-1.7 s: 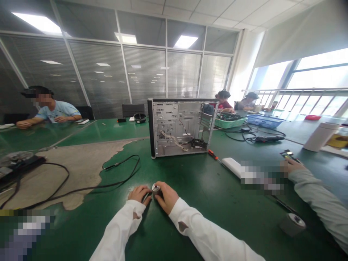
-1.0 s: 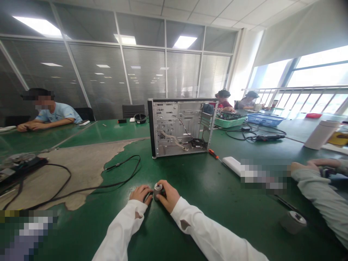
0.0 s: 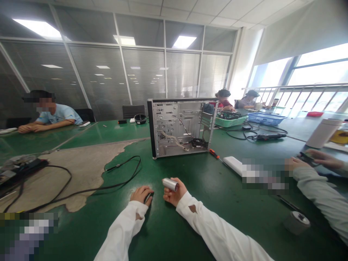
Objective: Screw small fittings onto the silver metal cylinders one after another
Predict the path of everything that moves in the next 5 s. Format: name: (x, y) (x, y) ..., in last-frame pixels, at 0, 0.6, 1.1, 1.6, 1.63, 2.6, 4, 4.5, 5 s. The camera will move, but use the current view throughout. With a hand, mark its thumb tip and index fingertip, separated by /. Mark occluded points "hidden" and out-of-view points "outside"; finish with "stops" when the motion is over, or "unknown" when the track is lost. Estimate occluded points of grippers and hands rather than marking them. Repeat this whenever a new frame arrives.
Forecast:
silver metal cylinder: (170, 185) (168, 191) (158, 193) (154, 197) stops
small metal fitting: hidden hidden hidden hidden hidden (156, 192) (154, 192) (162, 183) (167, 192)
left hand: (150, 197)/(153, 192) (149, 197)/(153, 192) (149, 203)/(154, 187) (156, 204)/(155, 193) stops
right hand: (172, 178)/(164, 182) (169, 186)/(163, 183) (161, 192)/(161, 183) (158, 203)/(153, 193) (157, 204)/(153, 194) (158, 204)/(156, 189) (157, 195)/(155, 192) (164, 186)/(162, 185) (177, 187)/(173, 183)

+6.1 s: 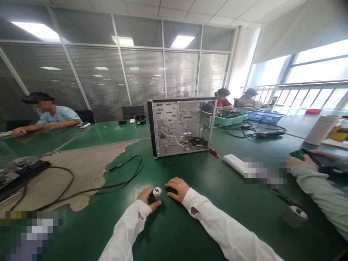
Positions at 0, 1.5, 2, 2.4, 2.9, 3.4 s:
silver metal cylinder: (157, 194) (228, 223) (316, 240) (305, 223) stops
right hand: (169, 195)/(165, 187) (226, 231)/(225, 209) (302, 235)/(318, 218) (298, 226)/(322, 214) (189, 206)/(182, 189) (169, 192)/(164, 194)

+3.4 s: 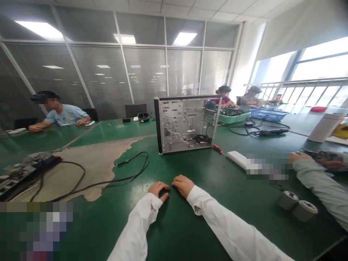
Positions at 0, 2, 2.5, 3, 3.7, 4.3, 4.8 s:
silver metal cylinder: (288, 200) (288, 200) (288, 200) (287, 197) (166, 186) stops
left hand: (167, 194)/(168, 188) (167, 194)/(169, 189) (167, 193)/(168, 188) (167, 193)/(168, 189) (168, 197)/(166, 180) (168, 193)/(166, 184) (166, 192)/(165, 185)

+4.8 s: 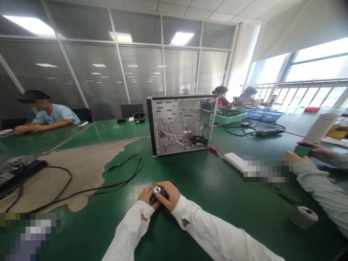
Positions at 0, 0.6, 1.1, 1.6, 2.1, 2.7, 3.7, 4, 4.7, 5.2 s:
silver metal cylinder: (157, 192) (158, 192) (158, 193) (156, 193) (157, 194) (161, 187) (169, 184) (171, 188) (162, 190) (160, 186)
left hand: (159, 200)/(158, 192) (160, 201)/(159, 190) (157, 202)/(159, 189) (159, 201)/(158, 191) (158, 201)/(158, 191) (160, 201)/(158, 191) (159, 200)/(160, 190) (159, 200)/(160, 191) (160, 202)/(156, 185) (157, 195)/(154, 186)
right hand: (159, 196)/(156, 186) (157, 197)/(157, 185) (160, 199)/(157, 187) (158, 197)/(157, 187) (158, 200)/(155, 186) (165, 180)/(167, 180) (169, 177)/(165, 186) (168, 178)/(165, 187) (166, 182)/(168, 182) (166, 182)/(167, 181)

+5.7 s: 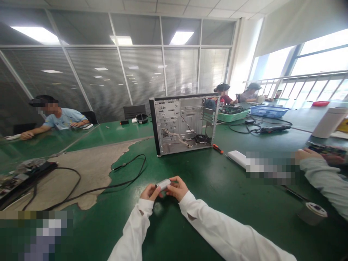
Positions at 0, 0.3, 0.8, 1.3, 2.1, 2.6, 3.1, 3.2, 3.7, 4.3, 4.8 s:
silver metal cylinder: (164, 185) (165, 182) (176, 178) (170, 185) (162, 190) stops
small metal fitting: hidden hidden hidden hidden hidden (162, 187) (162, 187) (162, 187) (165, 177) (173, 171) (173, 175)
left hand: (160, 188)/(159, 190) (160, 187)/(160, 189) (159, 187)/(161, 187) (160, 188)/(162, 187) (165, 197)/(163, 188) stops
right hand: (167, 185)/(171, 182) (170, 181)/(171, 180) (178, 176)/(173, 177) (173, 181)/(169, 175) (165, 196)/(164, 181) (165, 187)/(162, 186) (164, 188)/(158, 185) (165, 188)/(158, 185) (167, 178)/(167, 175) (176, 172)/(174, 171) (174, 175)/(173, 175)

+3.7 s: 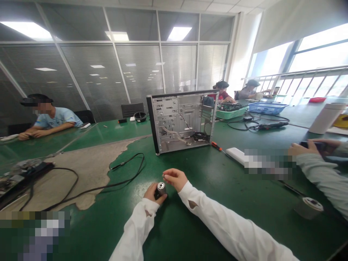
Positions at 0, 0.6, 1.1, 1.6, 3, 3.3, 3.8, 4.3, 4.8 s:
silver metal cylinder: (161, 189) (161, 189) (161, 189) (161, 189) (161, 189) (161, 190) (256, 207) (339, 225) (315, 210)
small metal fitting: (164, 176) (171, 170) (171, 173) (168, 187) hidden hidden (170, 187) stops
right hand: (165, 177)/(165, 174) (174, 171)/(172, 170) (172, 173)/(172, 174) (173, 189)/(167, 184) (167, 194)/(163, 180) (161, 197)/(158, 183) (251, 216)/(252, 195) (323, 221)/(331, 203) (239, 205)/(232, 190)

